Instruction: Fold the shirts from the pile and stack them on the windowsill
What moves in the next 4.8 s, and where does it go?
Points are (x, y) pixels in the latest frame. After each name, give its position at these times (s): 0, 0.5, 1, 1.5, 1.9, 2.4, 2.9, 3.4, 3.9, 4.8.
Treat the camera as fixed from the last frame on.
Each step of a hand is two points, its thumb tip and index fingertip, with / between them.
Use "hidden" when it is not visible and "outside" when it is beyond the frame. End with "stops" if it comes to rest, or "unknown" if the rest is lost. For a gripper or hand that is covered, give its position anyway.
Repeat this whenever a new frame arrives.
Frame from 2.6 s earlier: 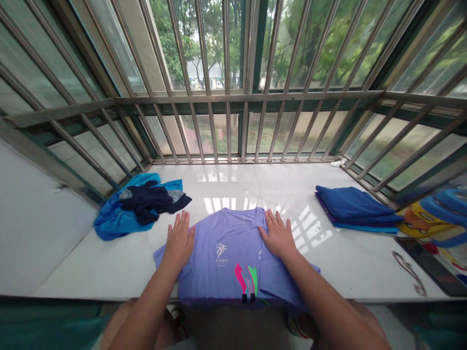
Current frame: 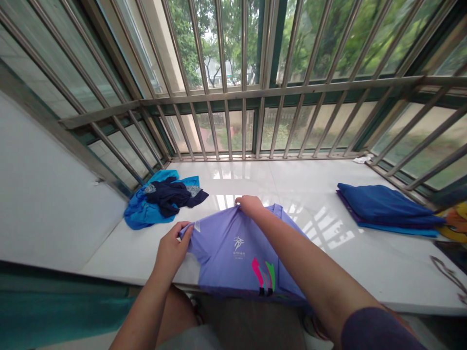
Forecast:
lavender T-shirt with neon print: (252, 259) (252, 257) (254, 258) (252, 254) (247, 249) (258, 245) (263, 245) (266, 245) (268, 245) (256, 249)
left hand: (192, 227)/(192, 227) (201, 254)/(207, 247) (226, 292)/(231, 284) (207, 248)/(211, 235) (191, 237)/(199, 227) (194, 236)/(200, 228) (199, 235)/(201, 225) (204, 231)/(209, 221) (208, 228)/(213, 222) (200, 225)/(203, 223)
right hand: (240, 207)/(236, 203) (242, 207)/(240, 206) (244, 211)/(242, 213) (241, 205)/(237, 196) (239, 193)/(235, 188) (228, 246)/(229, 238) (236, 230)/(234, 228) (242, 227)/(238, 225) (249, 224)/(243, 219) (212, 245)/(214, 240)

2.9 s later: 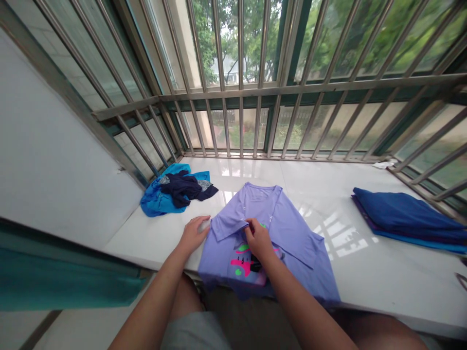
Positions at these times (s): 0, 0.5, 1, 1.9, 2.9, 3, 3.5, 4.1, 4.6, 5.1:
lavender T-shirt with neon print: (270, 243) (273, 243) (275, 243) (263, 246) (265, 245) (266, 244) (273, 241) (256, 242) stops
left hand: (208, 227)/(211, 218) (214, 224)/(218, 215) (218, 222)/(222, 217) (209, 218)/(213, 216) (211, 217)/(212, 216) (211, 217)/(212, 216) (216, 218)/(222, 212) (227, 240)/(230, 221) (226, 240)/(229, 221) (215, 246)/(219, 233)
right hand: (245, 226)/(242, 224) (250, 224)/(247, 221) (258, 221)/(252, 216) (221, 237)/(223, 234) (236, 242)/(235, 242) (236, 244)/(234, 244) (242, 234)/(240, 227) (242, 193)/(242, 184) (279, 185)/(281, 178) (311, 272)/(308, 256)

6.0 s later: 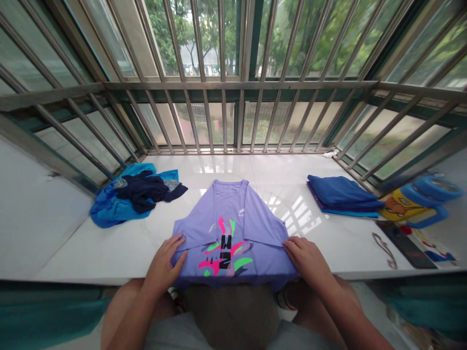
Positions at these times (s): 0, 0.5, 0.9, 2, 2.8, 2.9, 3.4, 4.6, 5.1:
left hand: (184, 252)/(185, 240) (244, 242)/(249, 234) (245, 239)/(247, 240) (208, 240)/(209, 239) (220, 234)/(221, 237) (223, 237)/(224, 239) (170, 231)/(175, 223) (275, 254)/(276, 235) (279, 260)/(281, 242)
right hand: (285, 248)/(282, 245) (288, 227)/(282, 219) (286, 220)/(283, 221) (246, 240)/(249, 238) (237, 236)/(237, 237) (234, 237)/(236, 238) (282, 227)/(276, 218) (284, 224)/(279, 221) (285, 230)/(277, 217)

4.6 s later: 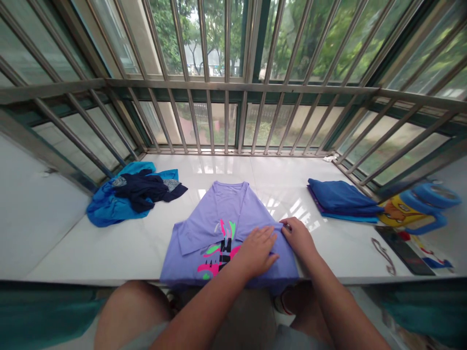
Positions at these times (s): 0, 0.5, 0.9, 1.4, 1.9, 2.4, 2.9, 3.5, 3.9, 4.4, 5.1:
left hand: (275, 257)/(276, 238) (279, 264)/(280, 245) (278, 264)/(279, 247) (221, 254)/(226, 249) (274, 252)/(275, 252) (274, 257)/(277, 254) (273, 263)/(275, 256) (174, 228)/(175, 221) (174, 226)/(178, 225) (170, 223)/(175, 223) (215, 186)/(211, 188)
right hand: (283, 227)/(279, 224) (285, 233)/(277, 220) (282, 237)/(281, 224) (290, 235)/(288, 229) (288, 227)/(285, 228) (283, 224)/(283, 229) (290, 222)/(291, 223) (186, 259)/(188, 249) (187, 252)/(188, 251) (183, 260)/(189, 254) (242, 184)/(246, 184)

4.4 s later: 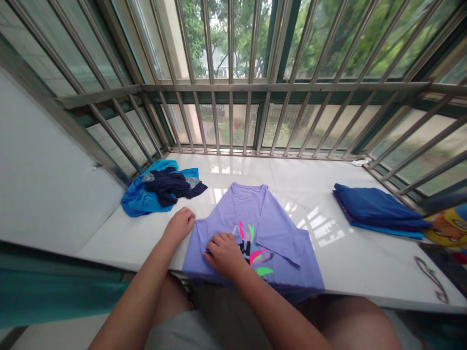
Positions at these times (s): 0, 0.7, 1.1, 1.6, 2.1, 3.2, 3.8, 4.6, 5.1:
lavender T-shirt with neon print: (250, 241) (247, 240) (248, 239) (250, 246) (250, 246) (248, 245) (251, 248) (251, 251) (251, 251)
left hand: (192, 218)/(197, 219) (234, 186)/(230, 188) (232, 186)/(232, 185) (232, 219)/(236, 213) (221, 205)/(225, 203) (226, 201)/(221, 199) (221, 206)/(219, 206) (235, 238)/(238, 226) (212, 227)/(206, 214)
right hand: (204, 255)/(210, 250) (262, 186)/(265, 185) (267, 189)/(268, 188) (271, 228)/(264, 213) (284, 210)/(284, 206) (277, 206)/(276, 204) (290, 217)/(284, 216) (269, 240)/(267, 226) (299, 233)/(303, 221)

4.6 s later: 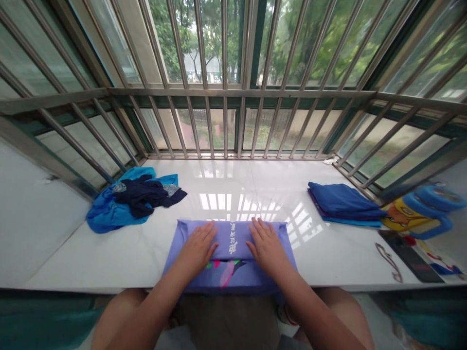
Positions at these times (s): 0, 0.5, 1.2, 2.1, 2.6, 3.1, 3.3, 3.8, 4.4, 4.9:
lavender T-shirt with neon print: (231, 257) (232, 257) (232, 257) (229, 246) (230, 258) (232, 257) (233, 252) (233, 251) (232, 251) (235, 249)
left hand: (214, 245)/(218, 231) (191, 236)/(185, 222) (182, 224)/(180, 227) (193, 200)/(194, 197) (166, 268)/(184, 255) (209, 239)/(209, 222) (214, 228)/(213, 213) (180, 280)/(177, 261) (163, 291)/(174, 278) (167, 254)/(170, 251)
right hand: (248, 243)/(246, 229) (278, 233)/(282, 220) (290, 222)/(287, 225) (278, 201)/(274, 200) (296, 264)/(278, 251) (254, 241)/(255, 223) (253, 228)/(254, 213) (280, 296)/(270, 279) (287, 286)/(275, 259) (300, 260)/(295, 262)

